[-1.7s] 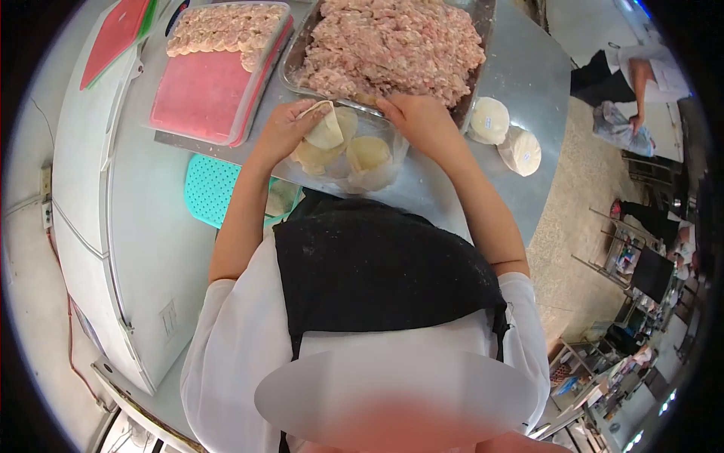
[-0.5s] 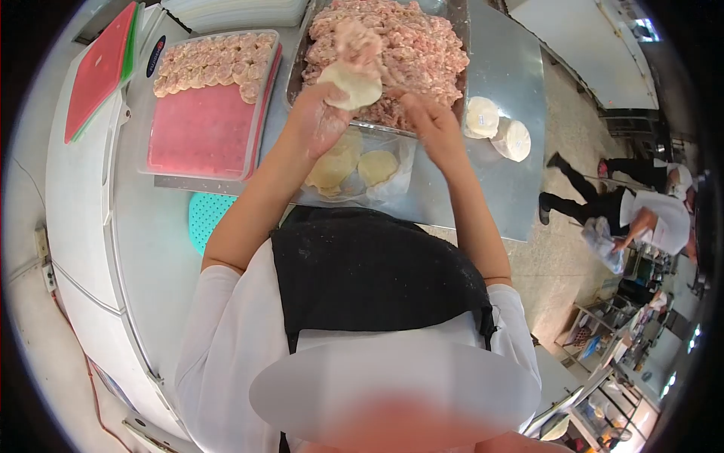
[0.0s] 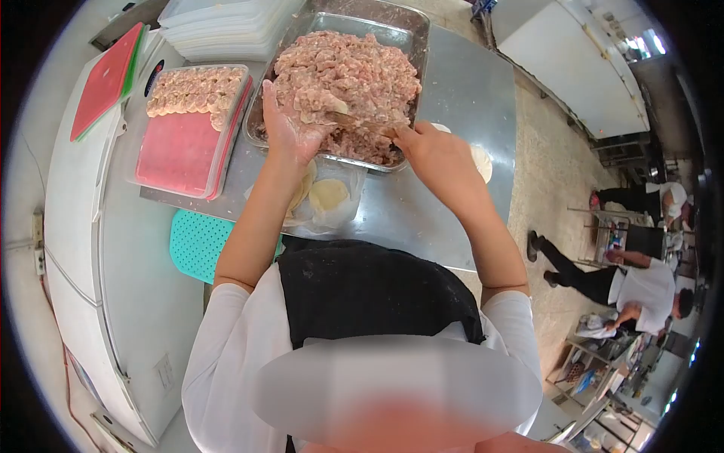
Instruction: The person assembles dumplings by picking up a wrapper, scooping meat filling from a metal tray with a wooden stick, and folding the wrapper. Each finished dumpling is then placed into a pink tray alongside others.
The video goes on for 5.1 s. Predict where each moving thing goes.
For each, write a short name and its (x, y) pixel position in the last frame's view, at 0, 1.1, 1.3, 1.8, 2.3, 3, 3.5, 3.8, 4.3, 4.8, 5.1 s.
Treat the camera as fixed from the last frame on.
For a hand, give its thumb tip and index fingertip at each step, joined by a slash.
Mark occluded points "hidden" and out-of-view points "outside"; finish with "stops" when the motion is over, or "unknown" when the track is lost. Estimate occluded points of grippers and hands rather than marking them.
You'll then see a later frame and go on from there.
wooden filling stick: (362, 126) (370, 112) (375, 113) (371, 114) (338, 125) (214, 134) (272, 130) (280, 125) (342, 150) (355, 144) (362, 155)
round dumpling wrapper: (321, 105) (314, 105) (322, 105) (315, 113) (289, 117) (196, 131) (180, 129) (208, 118) stops
left hand: (270, 80)/(316, 69) (326, 117)/(320, 94) (338, 124)/(333, 88) (330, 130)/(322, 105) (303, 134)/(305, 112) (207, 145)/(209, 125) (186, 138)/(184, 115) (213, 123)/(207, 93) (213, 121)/(211, 100) (332, 207)/(336, 190) (334, 205)/(336, 194)
right hand: (395, 145)/(393, 132) (410, 126)/(408, 116) (410, 134)/(402, 124) (401, 133)/(398, 122) (371, 152)/(370, 141) (238, 166)/(251, 154) (279, 167)/(286, 158) (298, 159)/(306, 161) (369, 155)/(378, 155) (380, 144)/(389, 151) (374, 161)/(385, 164)

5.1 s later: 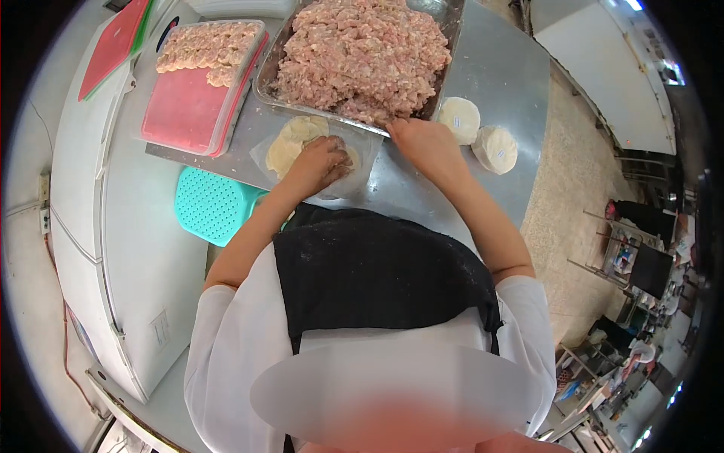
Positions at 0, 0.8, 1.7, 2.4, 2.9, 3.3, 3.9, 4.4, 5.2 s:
wooden filling stick: (379, 121) (390, 118) (357, 95) (364, 84) (386, 72) (393, 60) (358, 90) (236, 88) (304, 106)
round dumpling wrapper: (346, 161) (313, 129) (290, 80) (323, 70) (335, 60) (330, 54) (328, 74) (223, 77) (205, 76)
left hand: (343, 171)/(347, 161) (304, 117)/(310, 118) (281, 62)/(298, 56) (276, 32)/(325, 34) (363, 76)/(360, 25) (356, 75)/(352, 55) (341, 96)/(345, 60) (234, 97)/(237, 59) (208, 83)/(198, 52)
right hand: (391, 129)/(403, 134) (401, 122)/(416, 130) (345, 118)/(348, 121) (404, 116)/(405, 100) (431, 110)/(420, 101) (424, 92)/(421, 80) (408, 118)/(404, 105) (275, 112)/(288, 99) (310, 145)/(314, 135)

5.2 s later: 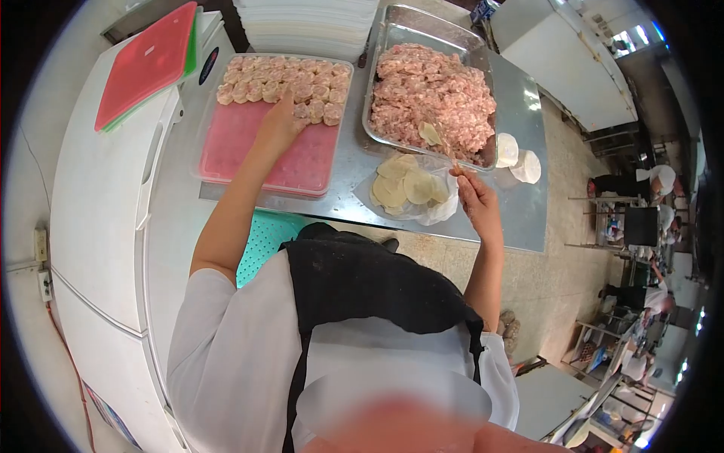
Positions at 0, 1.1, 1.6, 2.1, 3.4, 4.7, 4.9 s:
wooden filling stick: (446, 147) (491, 157) (473, 156) (461, 110) (490, 121) (485, 129) (449, 131)
round dumpling wrapper: (430, 134) (414, 110) (398, 98) (412, 92) (433, 105) (431, 117) (399, 115)
left hand: (306, 118)/(291, 84) (426, 107)/(424, 103) (415, 90)/(408, 83) (385, 62)/(416, 66) (460, 122)/(448, 105) (455, 133)/(441, 103) (421, 130)/(411, 102)
right hand: (461, 177)/(453, 170) (510, 165)/(510, 165) (490, 158)/(485, 165) (482, 129)/(480, 120) (514, 135)/(509, 124) (514, 153)/(506, 142) (487, 151)/(482, 138)

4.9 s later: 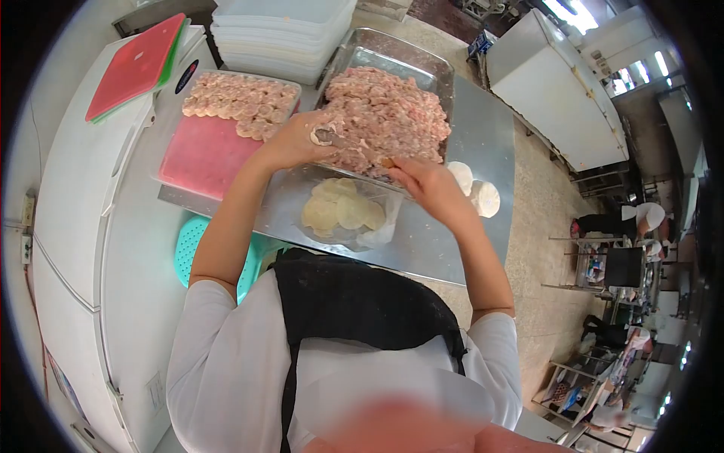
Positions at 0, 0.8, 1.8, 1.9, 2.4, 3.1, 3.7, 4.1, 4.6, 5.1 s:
wooden filling stick: (360, 152) (349, 150) (419, 185) (430, 189) (442, 174) (412, 186) (357, 165) (355, 133) (325, 134) (372, 130)
round dumpling wrapper: (322, 136) (211, 125) (233, 126) stops
round dumpling wrapper: hidden hidden (344, 194) (343, 192) (353, 175) (323, 162) (297, 138) (325, 129) (319, 114) (335, 101)
left hand: (336, 151)/(332, 123) (214, 138)/(211, 110) (353, 216)/(360, 204) (356, 219)/(361, 209) (349, 166)/(353, 159) (322, 150)/(323, 142) (289, 127)/(296, 116) (304, 107)/(320, 104) (277, 76)/(317, 88) (332, 109)/(343, 81)
right hand: (400, 174)/(399, 160) (355, 174)/(359, 168) (438, 197)/(440, 199) (449, 201)/(452, 205) (463, 187)/(467, 190) (424, 193)/(432, 199) (370, 171)/(383, 176) (362, 147)/(356, 159) (342, 158)/(349, 146) (392, 150)/(395, 140)

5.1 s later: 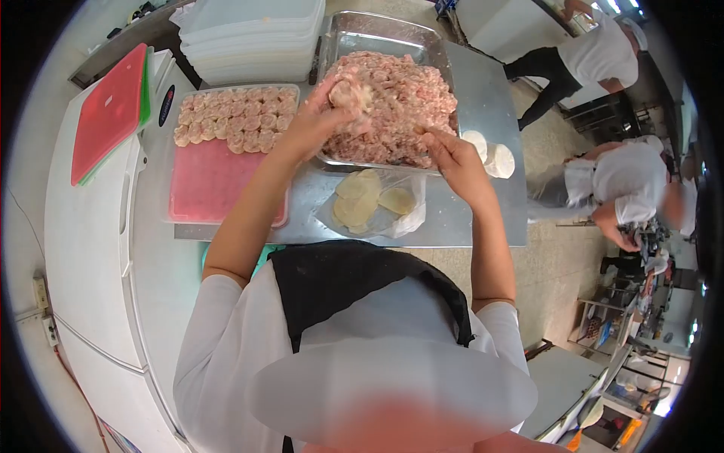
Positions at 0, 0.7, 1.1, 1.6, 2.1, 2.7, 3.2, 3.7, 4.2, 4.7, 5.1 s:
wooden filling stick: (398, 122) (428, 130) (452, 136) (469, 114) (444, 138) (447, 117) (433, 103) (442, 107) (432, 165) (447, 165) (400, 143)
round dumpling wrapper: (347, 97) (374, 122) (396, 130) (386, 122) (381, 129) (368, 108) (396, 84) stops
round dumpling wrapper: (396, 200) (396, 200) (396, 200) (396, 200) (396, 200) (396, 200) (396, 200) (396, 200) (396, 200) (402, 197) (338, 172)
left hand: (354, 109)/(354, 75) (402, 132)/(386, 114) (432, 147)/(422, 116) (416, 106)/(414, 101) (421, 144)/(411, 115) (386, 119)/(384, 96) (384, 134)/(385, 124) (374, 196)/(372, 187) (366, 206)/(366, 191) (398, 207)/(400, 198) (348, 175)/(344, 169)
right hand: (425, 141)/(422, 129) (461, 145)/(455, 136) (485, 153)/(474, 141) (493, 126)/(480, 120) (483, 149)/(473, 137) (477, 141)/(471, 126) (452, 117)/(441, 107) (460, 116)/(449, 107) (452, 172)/(456, 172) (470, 165)/(475, 169) (427, 146)/(433, 151)

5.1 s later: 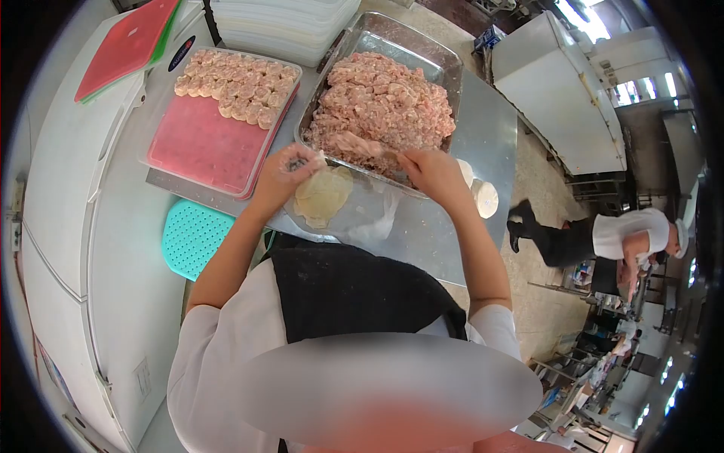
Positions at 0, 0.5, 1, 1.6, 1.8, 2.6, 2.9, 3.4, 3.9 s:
wooden filling stick: (380, 148) (357, 154) (389, 100) (411, 136) (444, 131) (421, 135) (414, 153) (392, 135) (327, 138)
round dumpling wrapper: (310, 161) (296, 149) (380, 101) (378, 111) (389, 104) (371, 117) (381, 137) (302, 128) (224, 112)
left hand: (316, 165)/(315, 159) (280, 141)/(288, 128) (351, 85)/(372, 82) (360, 80)/(389, 80) (389, 92)/(393, 77) (388, 141)/(382, 110) (392, 152)/(394, 108) (318, 149)/(322, 115) (227, 140)/(229, 105)
right hand: (406, 159)/(412, 166) (374, 159)/(372, 165) (409, 138)/(398, 135) (444, 164)/(442, 151) (467, 157)/(457, 142) (450, 155)/(448, 145) (458, 177)/(451, 164) (419, 170)/(418, 156) (346, 168)/(352, 156)

